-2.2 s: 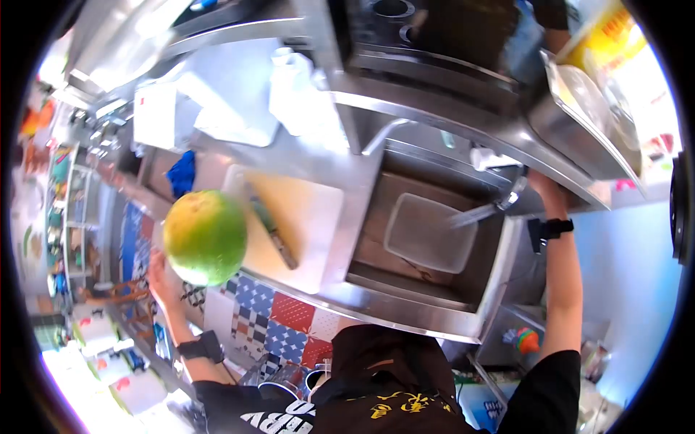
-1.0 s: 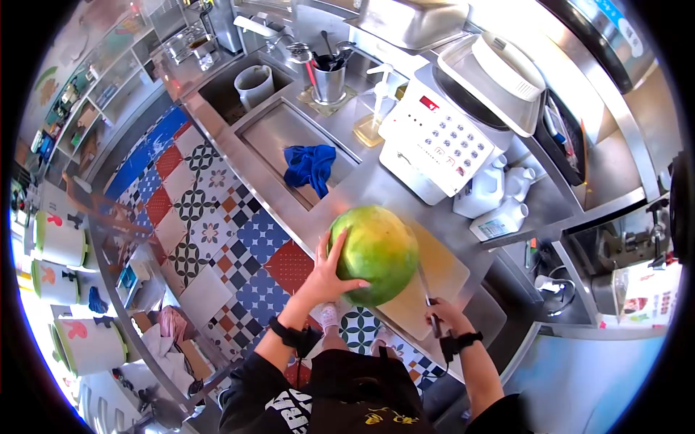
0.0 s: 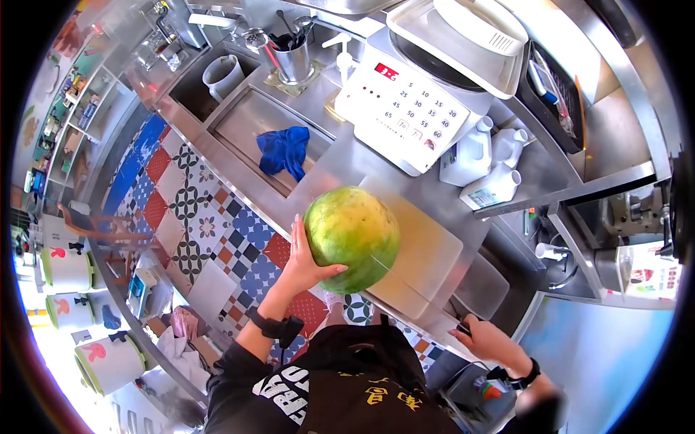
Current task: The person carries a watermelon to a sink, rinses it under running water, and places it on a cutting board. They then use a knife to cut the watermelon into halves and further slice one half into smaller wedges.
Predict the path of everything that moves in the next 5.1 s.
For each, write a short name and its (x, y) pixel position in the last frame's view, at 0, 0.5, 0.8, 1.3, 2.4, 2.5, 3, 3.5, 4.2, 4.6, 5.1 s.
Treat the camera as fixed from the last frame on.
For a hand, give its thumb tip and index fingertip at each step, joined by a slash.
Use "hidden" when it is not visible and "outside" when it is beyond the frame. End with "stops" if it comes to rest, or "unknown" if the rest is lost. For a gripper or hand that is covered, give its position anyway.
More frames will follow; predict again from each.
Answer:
whole green watermelon: (351, 239) (352, 238) (352, 237) (344, 226) (337, 223) (336, 221) (351, 222) (356, 230) (350, 218) (343, 203) (326, 201)
long kitchen knife: (429, 302) (430, 298) (432, 297) (406, 268) (385, 264) (383, 261) (405, 277) (409, 291) (396, 259) (392, 242) (376, 229)
left hand: (342, 268)/(297, 217) (343, 266)/(297, 216) (345, 262)/(298, 215) (329, 238)/(293, 206) (312, 233)/(288, 198) (311, 230)/(290, 194) (337, 240)/(303, 199) (340, 256)/(307, 210) (324, 216)/(315, 192) (310, 190)/(311, 185) (281, 172)/(291, 180)
right hand: (452, 334)/(468, 330) (462, 331)/(484, 326) (458, 326)/(479, 320) (425, 289)/(435, 287) (399, 278)/(408, 277) (395, 276)/(403, 275) (419, 296)/(426, 300) (432, 323)/(437, 324) (414, 280)/(416, 282) (414, 262)/(414, 263) (386, 236)/(389, 239)

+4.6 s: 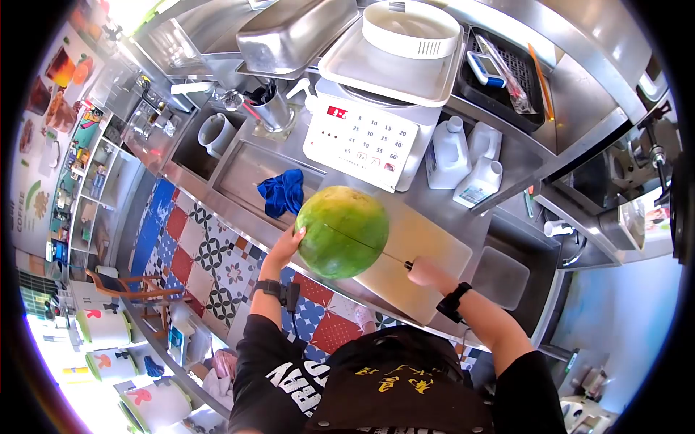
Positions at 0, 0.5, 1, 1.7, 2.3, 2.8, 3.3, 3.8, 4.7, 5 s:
whole green watermelon: (342, 231) (328, 227) (324, 223) (323, 239) (351, 248) (358, 251) (379, 250) (397, 260) (419, 263) (434, 260)
long kitchen knife: (391, 257) (371, 235) (365, 235) (355, 230) (403, 262) (404, 280) (430, 275) (463, 287) stops
left hand: (304, 227)/(307, 222) (280, 216)/(292, 220) (274, 209)/(294, 213) (272, 234)/(297, 233) (309, 225)/(315, 232) (316, 224)/(323, 231) (347, 227)/(334, 237) (376, 254)/(347, 241) (380, 252)/(378, 247) (421, 257)/(407, 230)
right hand: (414, 272)/(415, 273) (384, 253)/(389, 255) (374, 252)/(381, 256) (375, 256)/(386, 251) (394, 292)/(402, 289) (388, 291)/(390, 294) (409, 287)/(416, 288) (437, 253)/(429, 256) (465, 235)/(452, 243) (477, 247)/(467, 253)

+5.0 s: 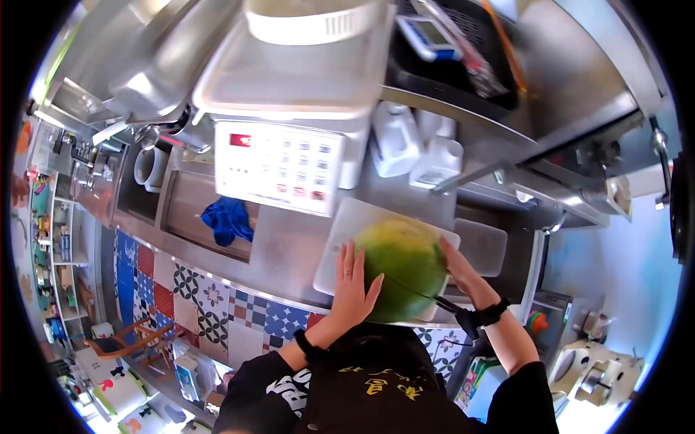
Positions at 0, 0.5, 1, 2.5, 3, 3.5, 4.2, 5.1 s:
whole green watermelon: (399, 270) (431, 283) (416, 283) (338, 286) (342, 292) (335, 265) (332, 250) (307, 234)
long kitchen knife: (444, 304) (466, 313) (458, 312) (390, 268) (396, 250) (386, 266) (375, 261) (365, 247)
left hand: (382, 278)/(360, 250) (431, 280)/(413, 256) (405, 270)/(384, 246) (337, 271)/(297, 253) (343, 277)/(302, 260) (315, 257)/(287, 239) (285, 239)/(280, 221) (253, 216)/(262, 204)
right hand: (445, 242)/(436, 246) (458, 321)/(466, 314) (471, 327)/(476, 327) (401, 276)/(411, 280) (403, 262)/(409, 262) (397, 277)/(403, 277) (386, 273)/(389, 271) (374, 256)/(378, 253)

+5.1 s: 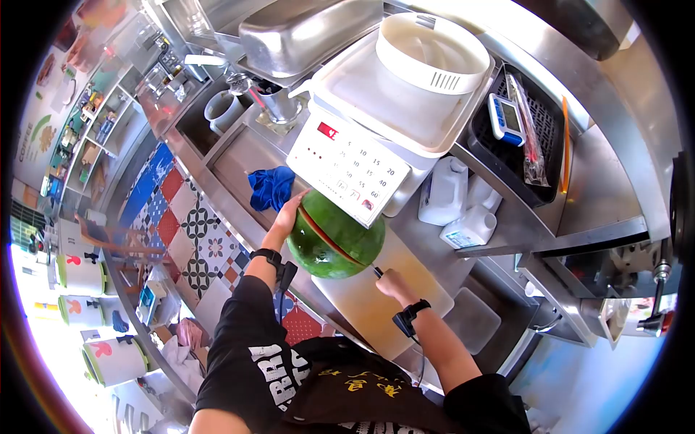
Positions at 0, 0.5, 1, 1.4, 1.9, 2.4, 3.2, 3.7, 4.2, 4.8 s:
whole green watermelon: (337, 234) (340, 242) (347, 257) (376, 302) (398, 329) (389, 322) (371, 291) (387, 293) hidden hidden
watermelon half: hidden hidden hidden hidden hidden hidden hidden hidden (411, 306) (400, 329)
long kitchen knife: (377, 271) (377, 280) (432, 344) (431, 307) (422, 275) stops
left hand: (300, 197)/(312, 191) (304, 209)/(314, 198) (310, 229)/(318, 215) (370, 294)/(379, 270) (390, 345)/(405, 312) (377, 338)/(397, 306) (364, 303)/(391, 269) (371, 284)/(394, 252) (327, 204)/(336, 204) (320, 210)/(327, 204)
right hand: (381, 281)/(385, 281) (375, 288)/(382, 291) (429, 365)/(436, 365) (423, 342)/(430, 344) (428, 340)/(447, 324) (382, 333)/(418, 311) (376, 306)/(414, 290) (400, 302)/(431, 283) (441, 334)/(448, 316) (418, 365)/(426, 351)

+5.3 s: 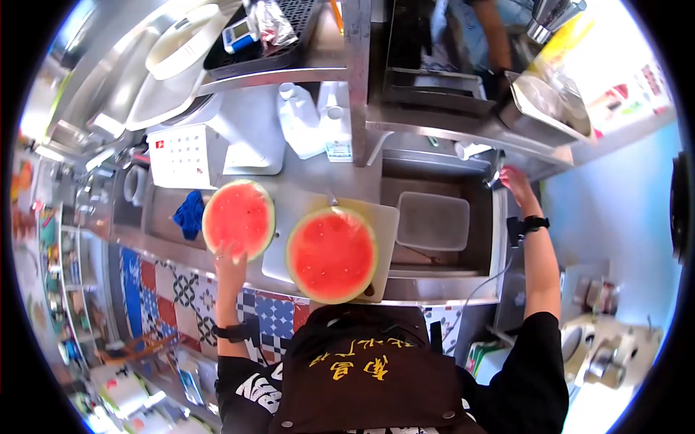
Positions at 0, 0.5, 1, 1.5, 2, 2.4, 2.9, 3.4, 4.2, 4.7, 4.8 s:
watermelon half: (238, 221) (238, 222) (238, 222) (238, 222) (238, 222) (238, 222) (239, 223) (235, 225) (170, 216) stops
left hand: (243, 252)/(233, 242) (265, 329)/(250, 322) (277, 326)/(262, 318) (290, 316)/(276, 308) (283, 321)/(271, 315) (234, 279)/(222, 271) (200, 209)/(209, 203) (191, 204)/(202, 201) (148, 213)/(142, 211) (269, 247)/(275, 236) (274, 248)/(281, 237)
right hand: (505, 172)/(499, 170) (501, 144)/(499, 144) (477, 178)/(472, 179) (498, 144)/(499, 137) (493, 143)/(491, 140) (475, 251)/(483, 241) (264, 266)/(268, 265) (247, 226)/(243, 224) (232, 268)/(238, 268) (401, 289)/(403, 287) (405, 271)/(405, 267)

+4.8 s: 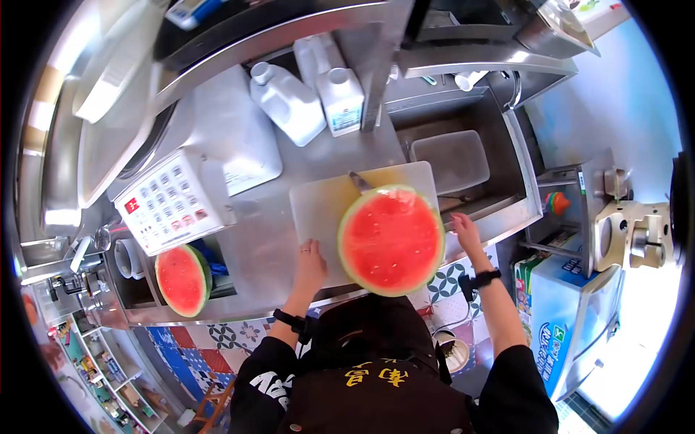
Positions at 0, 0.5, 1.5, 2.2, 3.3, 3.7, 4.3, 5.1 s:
watermelon half: (391, 241) (391, 241) (373, 252) (378, 250) (332, 242) stops
long kitchen knife: (359, 182) (359, 182) (341, 194) (454, 232) (423, 220) (401, 232) (352, 269) (353, 259)
white plastic cutting board: (365, 225) (356, 230) (348, 233) stops
left hand: (315, 258)/(317, 242) (304, 267)/(309, 264) (315, 229)/(327, 221) (321, 218)/(328, 213) (275, 256)/(287, 244) (262, 252)/(273, 242) (273, 241)/(286, 231) (272, 244)/(284, 234)
right hand: (454, 222)/(452, 218) (431, 211)/(429, 211) (410, 259)/(414, 243) (442, 282)/(440, 274) (450, 270)/(453, 258) (433, 275)/(441, 270) (398, 300)/(416, 298) (405, 284)/(415, 281)

